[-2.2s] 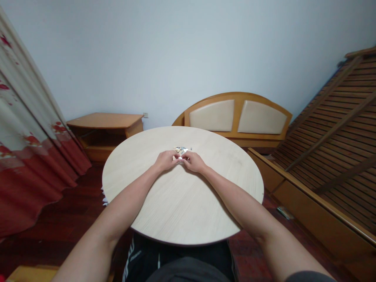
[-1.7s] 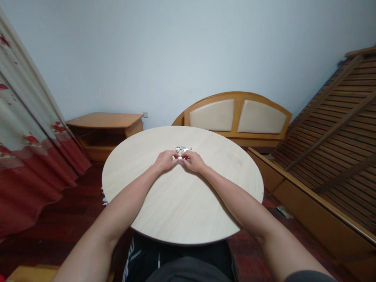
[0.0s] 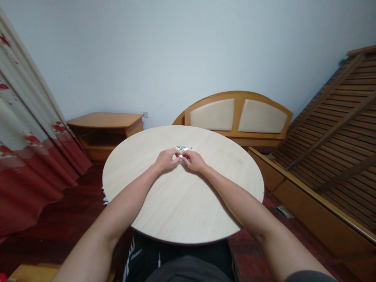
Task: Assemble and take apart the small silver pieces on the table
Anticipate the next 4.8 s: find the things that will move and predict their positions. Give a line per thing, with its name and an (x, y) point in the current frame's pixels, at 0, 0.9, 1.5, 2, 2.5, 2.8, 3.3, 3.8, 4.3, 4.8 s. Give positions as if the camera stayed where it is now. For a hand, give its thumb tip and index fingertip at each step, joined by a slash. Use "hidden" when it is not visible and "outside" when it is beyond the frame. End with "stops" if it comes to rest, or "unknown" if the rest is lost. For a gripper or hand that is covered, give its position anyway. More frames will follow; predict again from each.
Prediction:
right hand: (181, 158)/(180, 159) (182, 158)/(179, 157) (182, 157)/(179, 157) (189, 154)/(187, 154) (194, 160)/(194, 160) (193, 160)/(191, 160) (197, 154)/(194, 154) (193, 158)/(189, 156) (188, 160)/(186, 161) (195, 155)/(191, 153)

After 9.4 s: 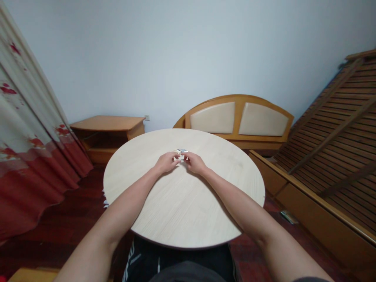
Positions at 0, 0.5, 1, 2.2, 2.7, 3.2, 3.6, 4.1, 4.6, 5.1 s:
right hand: (186, 162)/(179, 156) (183, 161)/(179, 159) (183, 161)/(180, 160) (183, 159)/(181, 161) (183, 160)/(181, 161) (183, 162)/(182, 162) (182, 162)/(182, 163) (182, 162)/(183, 164) (182, 162)/(182, 163) (180, 164)/(182, 166)

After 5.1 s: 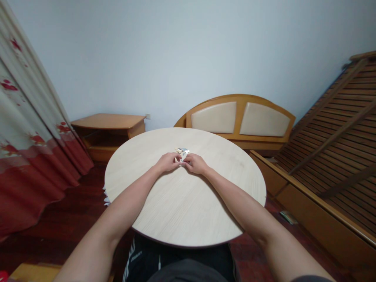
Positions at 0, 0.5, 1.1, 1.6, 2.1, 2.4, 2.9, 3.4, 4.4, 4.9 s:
left hand: (183, 164)/(182, 162) (175, 168)/(175, 167) (174, 164)/(175, 167) (174, 162)/(175, 165) (174, 160)/(176, 163) (179, 160)/(180, 159) stops
right hand: (181, 163)/(183, 165) (189, 154)/(187, 150) (188, 152)/(186, 154) (202, 153)/(200, 153) (205, 155)/(204, 155) (190, 155)/(190, 155) (183, 158)/(180, 159) (183, 157)/(184, 164) stops

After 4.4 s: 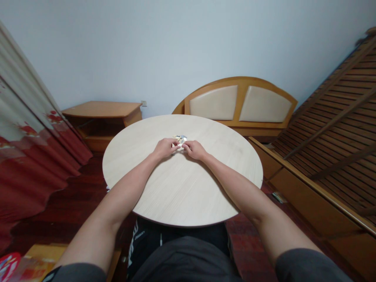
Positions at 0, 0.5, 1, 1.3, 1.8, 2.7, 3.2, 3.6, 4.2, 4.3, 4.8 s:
small silver metal assembly: (180, 146) (180, 146) (180, 146) (180, 145) (180, 145) (181, 144) (181, 144) (181, 143) (180, 143) (181, 143) (193, 149)
right hand: (182, 145)/(182, 150) (182, 146)/(183, 150) (182, 146)/(183, 150) (182, 146)/(183, 150) (181, 144)/(182, 150) (181, 147)/(182, 151) (181, 145)/(180, 147) (184, 144)/(179, 142) (183, 145)/(180, 143) (184, 145)/(182, 143) (196, 151)/(194, 150)

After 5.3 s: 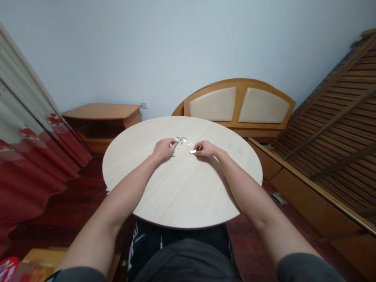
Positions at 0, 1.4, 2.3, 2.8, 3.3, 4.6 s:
thin silver piece: hidden hidden (183, 149) (180, 149) (175, 142) (180, 145)
right hand: (194, 154)/(194, 153) (184, 151)/(179, 143) (185, 152)/(182, 153) (185, 150)/(182, 149) (185, 147)/(182, 141) (183, 147)/(182, 148)

